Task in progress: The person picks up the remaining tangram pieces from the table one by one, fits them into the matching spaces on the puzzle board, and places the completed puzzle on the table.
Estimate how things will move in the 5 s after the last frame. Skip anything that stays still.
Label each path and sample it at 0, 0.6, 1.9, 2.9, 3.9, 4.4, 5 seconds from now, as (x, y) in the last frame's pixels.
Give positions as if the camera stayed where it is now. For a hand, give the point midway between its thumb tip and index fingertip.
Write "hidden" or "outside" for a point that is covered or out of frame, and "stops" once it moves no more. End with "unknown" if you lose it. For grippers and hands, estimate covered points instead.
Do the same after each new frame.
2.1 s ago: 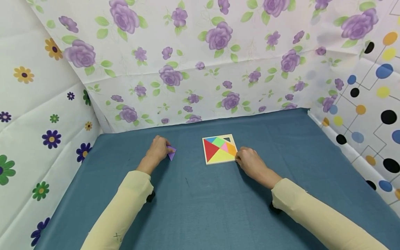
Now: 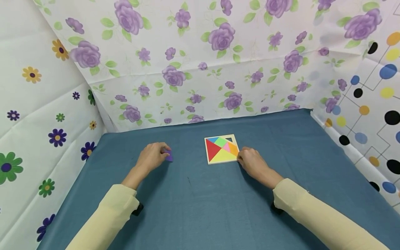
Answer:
small purple triangle tangram piece: (169, 156) (169, 156) (199, 141) (216, 138) (227, 137) stops
left hand: (168, 152) (169, 150) (199, 136) (214, 133) (224, 132) (226, 134) (227, 133)

